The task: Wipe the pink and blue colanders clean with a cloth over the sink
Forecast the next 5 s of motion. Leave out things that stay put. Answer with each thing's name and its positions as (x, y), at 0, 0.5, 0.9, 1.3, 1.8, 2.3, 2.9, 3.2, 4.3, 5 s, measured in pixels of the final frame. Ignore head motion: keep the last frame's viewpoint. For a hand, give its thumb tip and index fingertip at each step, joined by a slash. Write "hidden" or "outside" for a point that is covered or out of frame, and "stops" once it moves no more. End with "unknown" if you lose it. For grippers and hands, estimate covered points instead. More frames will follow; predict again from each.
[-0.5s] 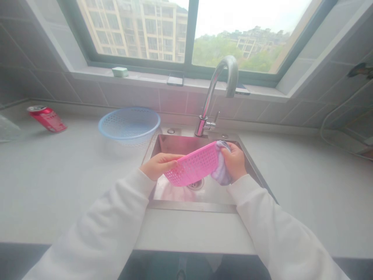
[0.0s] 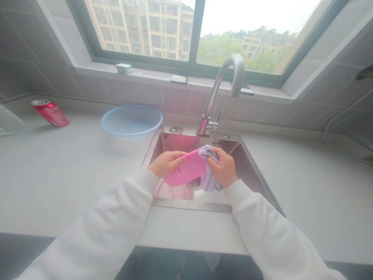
pink plastic colander: (188, 167) (189, 162) (196, 166) (200, 165) (198, 165) (188, 162) (188, 153) (188, 155) (195, 163) (186, 159)
white and lavender striped cloth: (209, 169) (207, 166) (227, 167) (232, 164) (227, 164) (208, 171) (219, 167) (219, 168) (216, 165) (202, 170)
left hand: (187, 160)/(191, 158) (189, 164)/(183, 164) (183, 163)/(176, 166) (179, 167)/(180, 175) (182, 181)/(194, 179) (191, 171)/(184, 172) (189, 179)/(192, 175) (188, 177)/(192, 171) (194, 170)/(185, 169) (188, 168)/(180, 167)
right hand: (209, 157)/(206, 149) (206, 157)/(203, 148) (223, 149)/(222, 147) (228, 146)/(227, 144) (223, 149)/(223, 146) (207, 163)/(199, 155) (221, 155)/(218, 148) (220, 155)/(217, 148) (215, 156)/(211, 148) (202, 162)/(197, 155)

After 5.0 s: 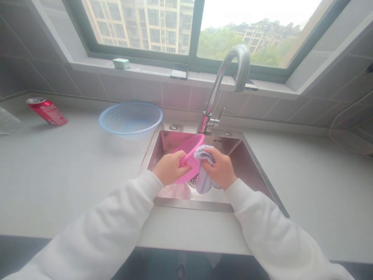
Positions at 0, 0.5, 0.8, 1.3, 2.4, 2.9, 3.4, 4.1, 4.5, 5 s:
pink plastic colander: (187, 158) (193, 165) (194, 159) (188, 160) (187, 167) (185, 164) (183, 162) (187, 158) stops
white and lavender striped cloth: (203, 169) (223, 158) (213, 156) (204, 162) (209, 166) (209, 168) (208, 167) (217, 161) (204, 169) (205, 175)
left hand: (189, 166)/(180, 166) (189, 168)/(177, 167) (190, 165)/(179, 167) (192, 166)/(180, 164) (186, 158)/(181, 161) (182, 155)/(178, 159) (181, 152)/(176, 157) (181, 144)/(185, 143) (179, 143)/(180, 143) (178, 143)/(174, 145)
right hand: (203, 161)/(199, 153) (226, 145)/(226, 142) (210, 147)/(213, 137) (205, 155)/(200, 146) (207, 155)/(203, 147) (206, 157)/(201, 150) (205, 157)/(201, 150) (217, 147)/(217, 142) (204, 161)/(201, 155) (203, 161)/(198, 155)

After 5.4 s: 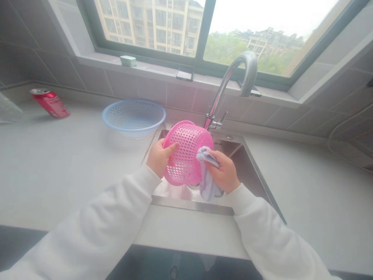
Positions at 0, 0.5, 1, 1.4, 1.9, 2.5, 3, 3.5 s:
pink plastic colander: (187, 153) (186, 154) (184, 150) (185, 149) (183, 148) (185, 148) (183, 146) (183, 145)
white and lavender striped cloth: (207, 173) (204, 174) (206, 174) (208, 179) (206, 181) (206, 187) (206, 187) (210, 183)
left hand: (180, 142)/(174, 145) (182, 144)/(173, 148) (179, 142)/(171, 146) (181, 143)/(172, 147) (179, 142)/(169, 148) (176, 141)/(171, 142) (174, 138)/(171, 139) (173, 136)/(170, 136)
right hand: (206, 159)/(203, 152) (203, 161)/(199, 154) (202, 163)/(198, 157) (202, 162)/(199, 156) (199, 163)/(196, 158) (199, 165)/(196, 160) (200, 164)/(196, 159) (204, 161)/(199, 156)

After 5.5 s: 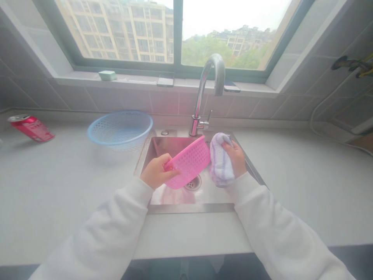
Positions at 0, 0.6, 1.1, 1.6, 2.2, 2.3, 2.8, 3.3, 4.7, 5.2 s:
pink plastic colander: (188, 162) (179, 184) (176, 179) (177, 182) (180, 178) (181, 177) (179, 173) (186, 173) (186, 173) (181, 167)
white and lavender striped cloth: (220, 159) (199, 179) (203, 167) (196, 169) (206, 161) (204, 161) (209, 157) (206, 159) (204, 156) (213, 157)
left hand: (180, 171)/(168, 170) (184, 173)/(181, 175) (177, 166)/(173, 173) (182, 167)/(179, 173) (175, 165)/(172, 175) (175, 166)/(179, 169) (174, 163)/(176, 166) (180, 162)/(178, 163) (181, 165)/(182, 163) (169, 162)/(170, 166)
right hand: (221, 142)/(219, 141) (190, 171)/(187, 164) (196, 161)/(194, 156) (190, 166)/(187, 157) (201, 158)/(201, 154) (198, 160)/(198, 156) (207, 152)/(205, 146) (203, 155)/(202, 150) (202, 155)/(201, 152) (212, 150)/(211, 144)

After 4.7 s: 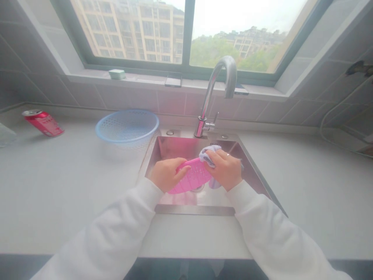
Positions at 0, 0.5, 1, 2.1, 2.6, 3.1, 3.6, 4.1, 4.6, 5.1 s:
white and lavender striped cloth: (210, 159) (219, 160) (217, 157) (219, 160) (213, 157) (219, 158) (218, 157) (222, 157) (214, 157) (226, 155)
left hand: (187, 167)/(187, 164) (176, 163)/(176, 167) (179, 170)/(187, 160) (173, 159)/(169, 170) (182, 162)/(183, 162) (180, 169)/(171, 177) (179, 169)/(185, 161) (181, 168)/(171, 176) (186, 165)/(180, 170) (171, 156)/(173, 167)
right hand: (208, 158)/(207, 155) (218, 153)/(217, 147) (214, 155)/(213, 150) (217, 154)/(215, 149) (212, 156)/(210, 154) (217, 154)/(215, 149) (215, 154)/(215, 150) (220, 154)/(217, 148) (212, 156)/(211, 152) (223, 151)/(223, 146)

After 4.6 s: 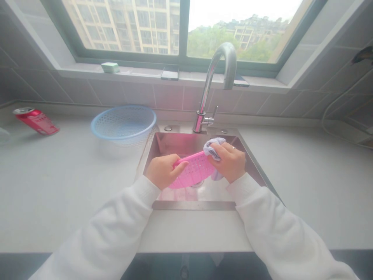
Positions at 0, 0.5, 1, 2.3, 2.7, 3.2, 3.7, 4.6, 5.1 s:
white and lavender striped cloth: (213, 152) (226, 150) (223, 151) (221, 153) (210, 154) (222, 152) (217, 151) (227, 154) (210, 153)
left hand: (185, 161)/(179, 166) (169, 152)/(171, 163) (174, 160)/(162, 174) (177, 165)/(176, 171) (186, 168)/(181, 172) (180, 164)/(166, 172) (186, 168)/(172, 174) (170, 156)/(164, 171) (188, 163)/(186, 160)
right hand: (211, 151)/(210, 147) (223, 146)/(222, 140) (221, 147)/(220, 141) (219, 148)/(216, 142) (208, 152)/(207, 149) (221, 146)/(218, 140) (216, 149)/(214, 143) (223, 146)/(220, 141) (207, 152)/(207, 149)

